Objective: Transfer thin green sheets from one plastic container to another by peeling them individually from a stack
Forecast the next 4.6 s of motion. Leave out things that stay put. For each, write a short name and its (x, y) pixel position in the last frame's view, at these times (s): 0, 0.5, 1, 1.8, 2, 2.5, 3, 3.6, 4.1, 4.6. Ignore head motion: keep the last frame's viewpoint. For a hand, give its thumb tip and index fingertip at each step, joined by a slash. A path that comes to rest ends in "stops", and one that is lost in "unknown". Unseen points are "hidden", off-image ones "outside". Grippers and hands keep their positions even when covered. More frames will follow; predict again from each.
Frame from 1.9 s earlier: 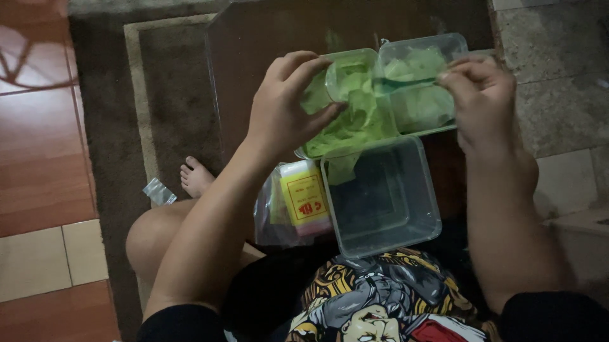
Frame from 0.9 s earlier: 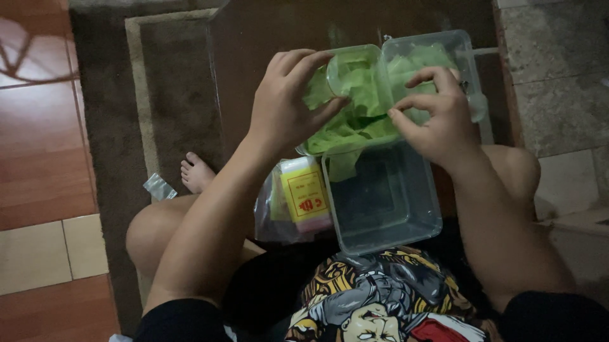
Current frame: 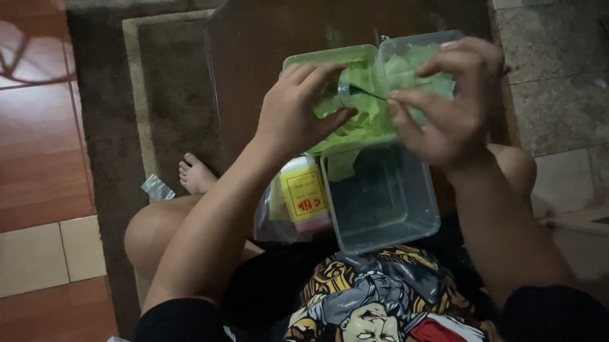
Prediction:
dark green plastic spoon: (367, 92) (368, 111) (411, 78) (385, 94) (372, 107) (414, 78) (368, 89) (371, 103) (410, 75) (369, 101)
small clear plastic bag: (341, 89) (331, 76) (334, 84) (326, 78) (329, 79) (332, 82) (336, 89) (334, 81) (334, 84) (343, 91)
left hand: (352, 109)/(341, 69) (348, 97)/(330, 55) (350, 104)/(335, 64) (342, 100)/(325, 59) (345, 102)/(328, 60) (348, 103)/(331, 64) (352, 110)/(339, 70) (350, 103)/(332, 63) (350, 104)/(333, 65) (356, 113)/(343, 73)
right hand: (407, 87)/(408, 90) (395, 96)/(400, 99) (448, 69)/(451, 75) (421, 86)/(424, 93) (393, 97)/(399, 100) (448, 71)/(452, 78) (408, 88)/(409, 92) (391, 96)/(394, 95) (446, 68)/(448, 70) (402, 98)/(403, 98)

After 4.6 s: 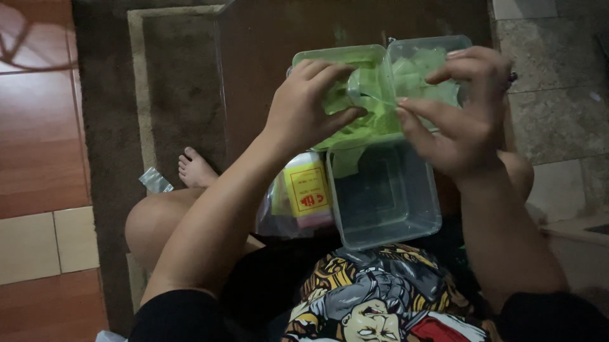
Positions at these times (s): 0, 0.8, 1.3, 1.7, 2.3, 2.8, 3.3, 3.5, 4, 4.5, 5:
dark green plastic spoon: (377, 99) (376, 103) (414, 79) (406, 72) (370, 107) (426, 70) (412, 65) (399, 72) (406, 75) (378, 84) (383, 108)
small clear plastic bag: (349, 89) (304, 58) (333, 66) (350, 80) (339, 74) (340, 78) (336, 75) (333, 67) (333, 74) (342, 84) (339, 80)
left hand: (361, 111)/(350, 72) (287, 45)/(321, 20) (350, 82)/(341, 41) (362, 101)/(358, 57) (350, 92)/(343, 51) (358, 101)/(344, 57) (355, 100)/(342, 55) (351, 93)/(334, 48) (351, 97)/(337, 53) (352, 107)/(344, 65) (354, 102)/(342, 59)
right hand: (409, 97)/(410, 97) (402, 95)/(407, 95) (447, 73)/(448, 79) (456, 61)/(458, 68) (397, 95)/(401, 93) (470, 65)/(472, 72) (455, 76)/(451, 79) (433, 66)/(436, 74) (441, 68)/(445, 74) (427, 84)/(425, 88) (413, 96)/(418, 102)

